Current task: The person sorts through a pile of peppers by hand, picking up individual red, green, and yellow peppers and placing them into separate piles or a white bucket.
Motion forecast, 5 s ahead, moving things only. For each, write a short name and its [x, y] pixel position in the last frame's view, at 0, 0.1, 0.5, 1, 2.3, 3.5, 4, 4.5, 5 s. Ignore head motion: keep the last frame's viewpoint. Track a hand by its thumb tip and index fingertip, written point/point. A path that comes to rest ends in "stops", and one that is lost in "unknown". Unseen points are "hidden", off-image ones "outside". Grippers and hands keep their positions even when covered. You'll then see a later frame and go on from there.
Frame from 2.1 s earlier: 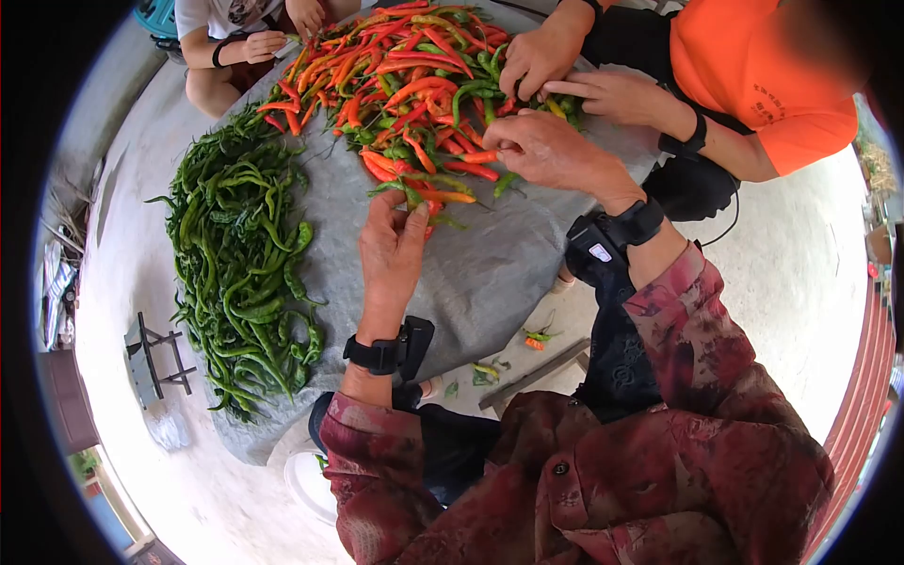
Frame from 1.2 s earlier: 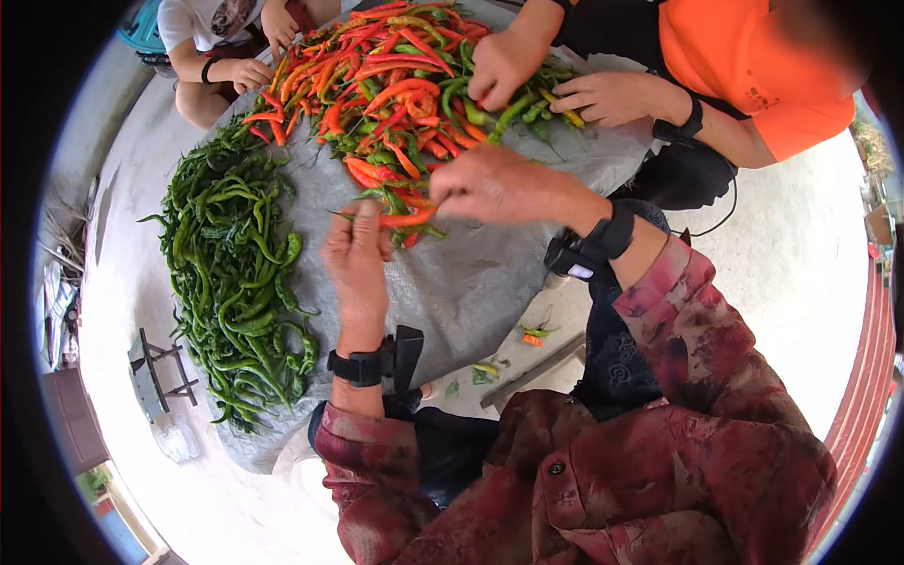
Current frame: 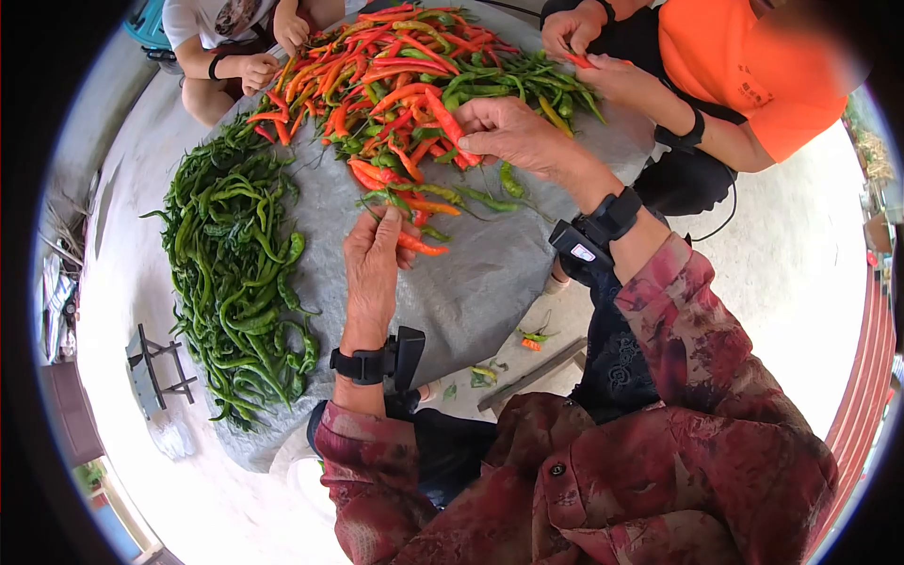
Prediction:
straight red pepper: [448, 123] [453, 127] [419, 187] [404, 190] [420, 172] [420, 185] stops
long light green pepper: [510, 179] [510, 179] [510, 179] [510, 179] hidden [487, 137] [484, 131] [433, 199] [420, 246]
left hand: [392, 207]/[407, 216] [394, 208]/[409, 218] [428, 225]/[421, 224] [415, 221]/[406, 220] [422, 217]/[423, 224] [402, 220]/[391, 206] [401, 222]/[392, 205] [414, 212]/[416, 205] [358, 208]/[379, 210]
right hand: [458, 144]/[443, 127] [457, 146]/[446, 134] [415, 215]/[418, 214] [487, 128]/[499, 126] [432, 247]/[424, 227] [480, 138]/[481, 124] [491, 139]/[488, 109] [465, 222]/[458, 219] [452, 269]/[453, 259]

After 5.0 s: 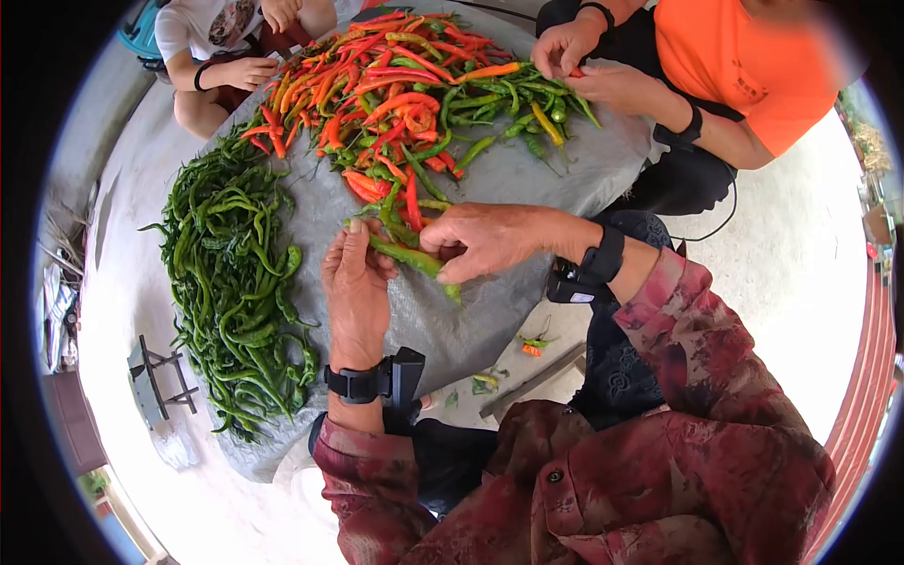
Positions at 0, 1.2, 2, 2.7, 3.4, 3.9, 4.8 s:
long light green pepper: [414, 260] [434, 262] stops
curved green pepper: hidden [384, 211] [396, 230] [400, 221] stops
short green pepper: hidden hidden [478, 159] [441, 170] [379, 217] [382, 196] [382, 196]
left hand: [352, 222]/[373, 223] [372, 220]/[377, 207] [354, 222]/[377, 227] [371, 224]/[353, 206] [371, 228]/[368, 211] [371, 227]/[354, 208] [375, 226]/[365, 205]
right hand: [447, 280]/[449, 270] [407, 209]/[407, 188] [465, 213]/[469, 200] [448, 188]/[452, 172] [395, 236]/[391, 218] [413, 166]/[414, 150] [443, 174]/[434, 151]

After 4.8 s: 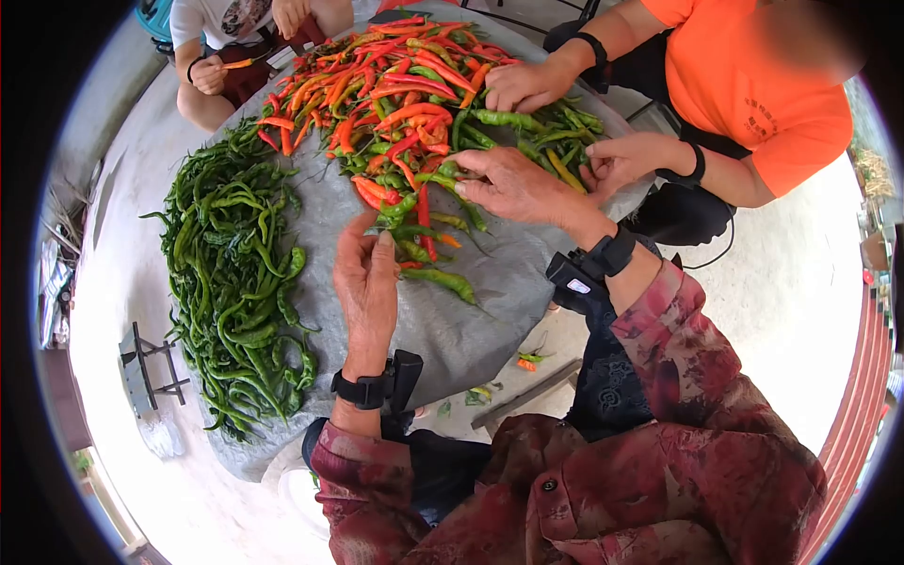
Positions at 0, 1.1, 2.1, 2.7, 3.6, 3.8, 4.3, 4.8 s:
small light green pepper: [439, 181] hidden [377, 233] [373, 229] [382, 231] [382, 231] [382, 231] hidden
slender light green pepper: hidden hidden hidden hidden hidden hidden [478, 145] [431, 239]
left hand: [386, 237]/[376, 214] [378, 229]/[399, 244] [376, 229]/[398, 234] [378, 226]/[385, 220] [394, 239]/[374, 215] [395, 241]/[374, 216] [387, 238]/[371, 215] [448, 264]/[436, 274]
right hand: [457, 189]/[448, 165] [447, 183]/[449, 175] [424, 272]/[429, 259] [474, 219]/[484, 204] [484, 207]/[474, 198] [484, 206]/[472, 195] [472, 167]/[466, 159] [428, 233]/[418, 222]

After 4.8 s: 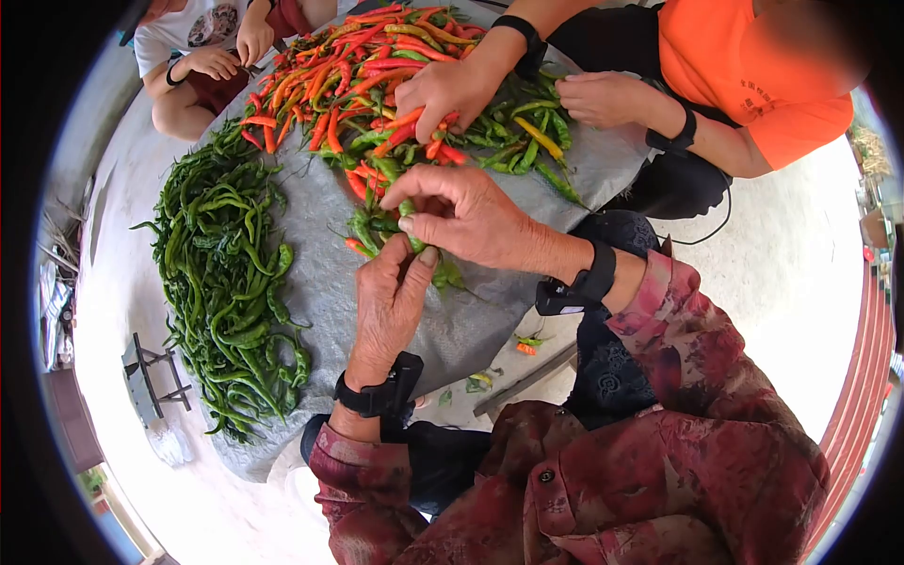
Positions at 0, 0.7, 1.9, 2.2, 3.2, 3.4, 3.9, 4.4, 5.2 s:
slender light green pepper: [411, 226] [370, 218] [371, 212] [371, 213] [366, 206] [366, 206] hidden hidden hidden
long bright red pepper: [451, 153] [451, 153] [436, 188] [431, 129] [404, 211] stops
wrinkled green pepper: hidden hidden hidden hidden [447, 177] [433, 120] [373, 201] [353, 208] [352, 203]
left hand: [431, 250]/[420, 261] [386, 232]/[367, 228] [382, 233]/[369, 225] [377, 231]/[365, 224] [386, 235]/[372, 228] [383, 235]/[371, 229] [410, 238]/[390, 226] [389, 233]/[378, 226] [390, 230]/[381, 226]
right hand: [407, 221]/[396, 209] [523, 165]/[517, 144] [433, 185]/[448, 176] [429, 133]/[437, 126] [459, 174]/[462, 159] [438, 152]/[443, 146] [377, 167]/[392, 183] [334, 159]/[300, 121] [345, 142]/[327, 119]

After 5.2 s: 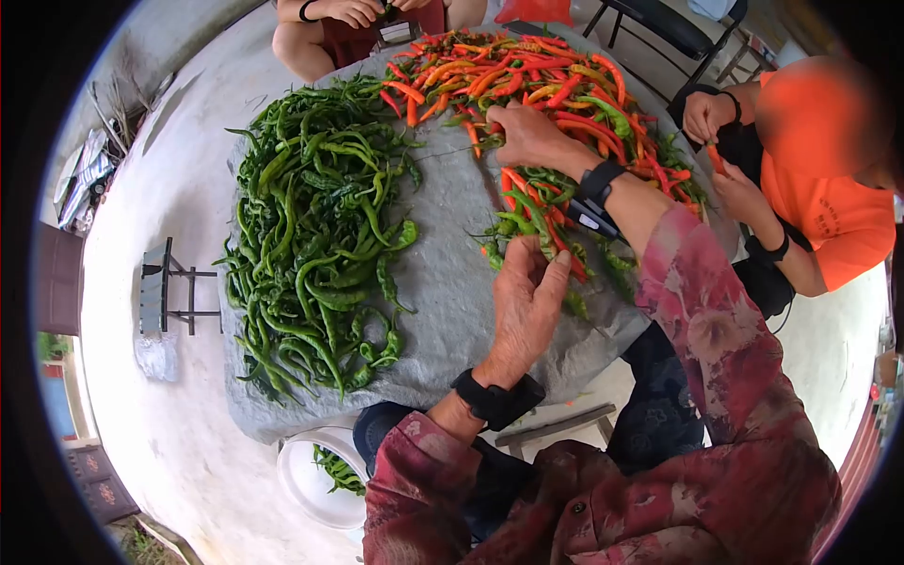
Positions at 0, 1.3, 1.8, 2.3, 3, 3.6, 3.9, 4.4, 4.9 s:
thick red pepper: hidden [608, 198] [561, 269] [500, 271] [551, 314] [523, 301] [527, 313] [515, 307] [538, 320]
tapered orange pepper: hidden hidden [582, 213] [618, 235] [598, 300] [523, 246] [528, 257] [496, 264] [521, 262]
left hand: [565, 255]/[551, 248] [548, 245]/[539, 218] [527, 235]/[523, 216] [493, 216]/[480, 195] [588, 279]/[584, 255] [523, 234]/[528, 219] [533, 239]/[537, 231] [521, 232]/[516, 220] [543, 237]/[546, 233]
right hand: [505, 151]/[495, 122] [614, 219]/[619, 191] [567, 276]/[564, 256] [620, 223]/[604, 183] [588, 242]/[561, 212] [591, 217]/[588, 201] [589, 221]/[587, 209] [587, 240]/[580, 217] [565, 295]/[570, 270]

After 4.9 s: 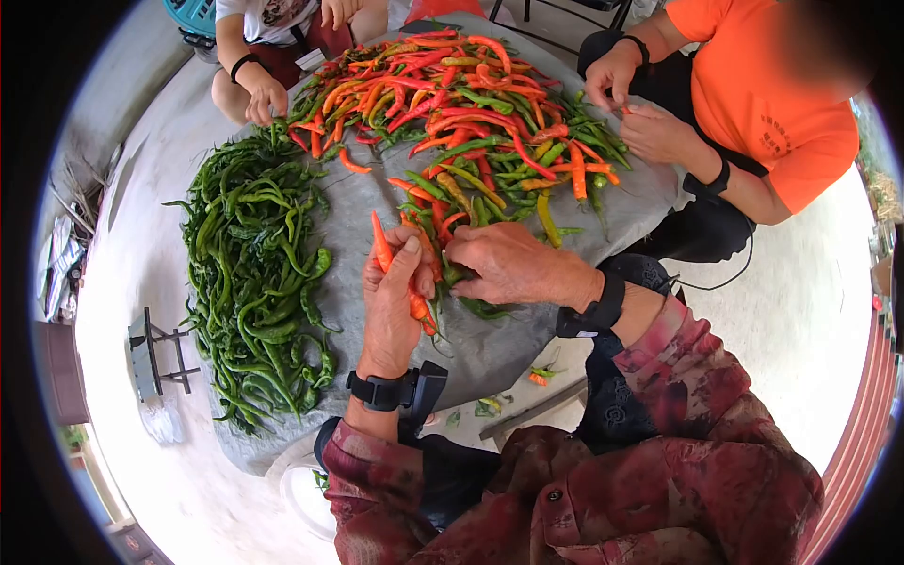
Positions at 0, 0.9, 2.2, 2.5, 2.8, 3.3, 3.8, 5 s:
thick red pepper: [425, 319] [398, 320] [399, 327] [404, 324] [408, 327] [411, 326] [422, 324] [406, 330]
tapered orange pepper: [395, 268] [348, 272] [364, 274] [370, 270] [371, 270] [374, 272] [393, 270] [400, 290]
olive green pepper: [446, 268] [360, 277] [364, 243] [377, 239] [382, 263] [382, 263] [412, 270] hidden
long pointed green pepper: hidden hidden [396, 261] [394, 240] [410, 263] [415, 266] [433, 248] [433, 248]
red and green pepper pair: hidden hidden hidden hidden hidden hidden [417, 211] [406, 272]
left hand: [410, 240]/[416, 234] [344, 237]/[363, 239] [385, 249]/[386, 239] [388, 242]/[388, 233] [385, 239]/[386, 241] [381, 237]/[389, 239] [404, 236]/[406, 224] [394, 256]/[366, 227]
right hand: [462, 287]/[462, 261] [434, 190]/[428, 185] [475, 195]/[471, 169] [420, 272]/[433, 258] [436, 274]/[444, 263] [480, 165]/[480, 153] [443, 227]/[453, 213] [449, 150]/[453, 143]

